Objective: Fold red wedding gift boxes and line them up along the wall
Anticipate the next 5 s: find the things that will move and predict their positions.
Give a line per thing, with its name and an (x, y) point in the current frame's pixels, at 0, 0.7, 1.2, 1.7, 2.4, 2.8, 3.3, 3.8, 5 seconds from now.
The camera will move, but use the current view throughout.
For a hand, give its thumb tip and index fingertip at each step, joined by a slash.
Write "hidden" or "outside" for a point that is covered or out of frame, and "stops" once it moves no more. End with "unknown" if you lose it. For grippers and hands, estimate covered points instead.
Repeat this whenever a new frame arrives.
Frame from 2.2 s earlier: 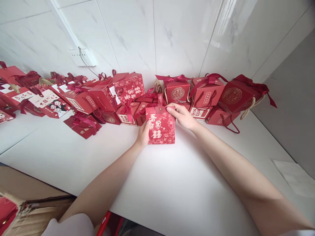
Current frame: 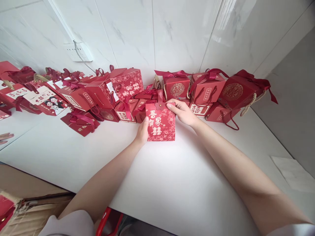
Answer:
red floral gift box with gold characters: (160, 121) (161, 121) (159, 124) (158, 126) (142, 118) (141, 117) (141, 110) (142, 113) (162, 136)
left hand: (147, 116)/(156, 116) (147, 115)/(156, 116) (145, 116)/(155, 116) (145, 115)/(154, 111) (133, 114)/(133, 104) (132, 113)/(129, 105) (146, 120)/(118, 100) (141, 120)/(120, 98) (150, 121)/(158, 123)
right hand: (168, 105)/(166, 109) (167, 105)/(166, 109) (167, 103)/(158, 107) (156, 119)/(156, 91) (153, 124)/(162, 129) (153, 121)/(153, 121) (149, 125)/(154, 129) (149, 126)/(158, 131) (162, 116)/(176, 120)

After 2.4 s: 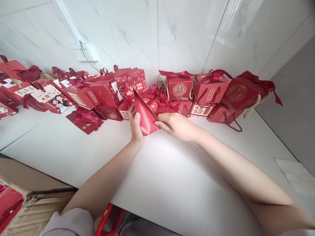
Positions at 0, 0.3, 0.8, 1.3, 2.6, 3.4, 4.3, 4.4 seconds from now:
red floral gift box with gold characters: (146, 117) (144, 116) (145, 109) (146, 112) (165, 135) (164, 123) (158, 133) (158, 133)
left hand: (137, 113)/(137, 103) (136, 112)/(133, 104) (150, 119)/(123, 99) (146, 119)/(125, 97) (153, 120)/(161, 122) (149, 116)/(156, 118) (152, 114)/(152, 121) (153, 113)/(151, 122)
right hand: (156, 123)/(165, 128) (156, 120)/(157, 120) (152, 124)/(157, 128) (153, 125)/(161, 130) (166, 116)/(179, 120) (174, 102)/(171, 114) (163, 118)/(154, 115) (163, 119)/(154, 116)

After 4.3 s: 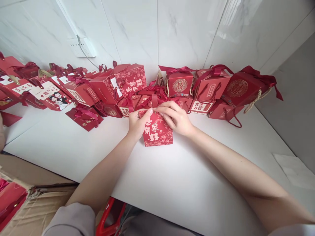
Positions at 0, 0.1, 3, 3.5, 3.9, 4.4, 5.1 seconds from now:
red floral gift box with gold characters: (157, 128) (158, 129) (149, 125) (154, 129) (155, 130) stops
left hand: (152, 109)/(152, 116) (153, 109)/(151, 118) (143, 106)/(140, 100) (151, 111)/(148, 115) (151, 111)/(148, 119) (151, 110)/(146, 121) (155, 116)/(156, 115)
right hand: (163, 114)/(154, 110) (163, 114)/(154, 112) (163, 136)/(158, 137) (166, 117)/(152, 107) (173, 118)/(170, 118) (172, 118)/(175, 117) (172, 121)/(170, 116)

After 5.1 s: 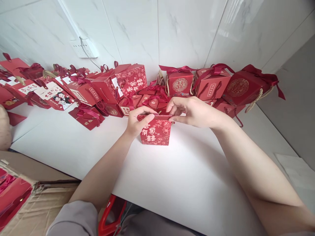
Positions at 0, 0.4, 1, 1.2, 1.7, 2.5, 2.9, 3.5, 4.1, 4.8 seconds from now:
left hand: (154, 115)/(155, 114) (158, 120)/(154, 113) (156, 118)/(154, 120) (153, 117)/(154, 119) (154, 119)/(154, 118) (152, 120)/(154, 119) (154, 119)/(155, 119) (154, 122)/(154, 122) (154, 122)/(152, 123) (154, 121)/(156, 120)
right hand: (171, 120)/(170, 115) (166, 117)/(166, 117) (162, 119)/(164, 120) (162, 118)/(161, 117) (161, 119)/(161, 117) (164, 121)/(161, 119) (165, 121)/(161, 119) (163, 122)/(160, 121) (162, 122)/(159, 121) (166, 121)/(162, 121)

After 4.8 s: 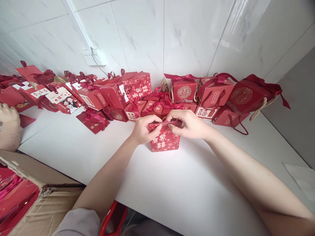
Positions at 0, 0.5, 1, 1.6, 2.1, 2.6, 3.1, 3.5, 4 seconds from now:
red floral gift box with gold characters: (165, 136) (165, 136) (166, 136) (164, 134) (162, 127) (157, 109) (161, 143) (166, 139) (147, 134)
left hand: (160, 126)/(162, 126) (164, 126)/(163, 121) (166, 126)/(163, 125) (159, 145)/(162, 134) (156, 130)/(158, 125) (145, 106)/(154, 110) (152, 110)/(154, 116) (148, 110)/(149, 115) (128, 137)/(139, 132)
right hand: (172, 126)/(169, 126) (176, 126)/(174, 122) (178, 127)/(177, 126) (178, 136)/(183, 134) (172, 119)/(178, 125) (176, 100)/(170, 104) (166, 116)/(165, 117) (173, 126)/(182, 134) (163, 119)/(171, 132)

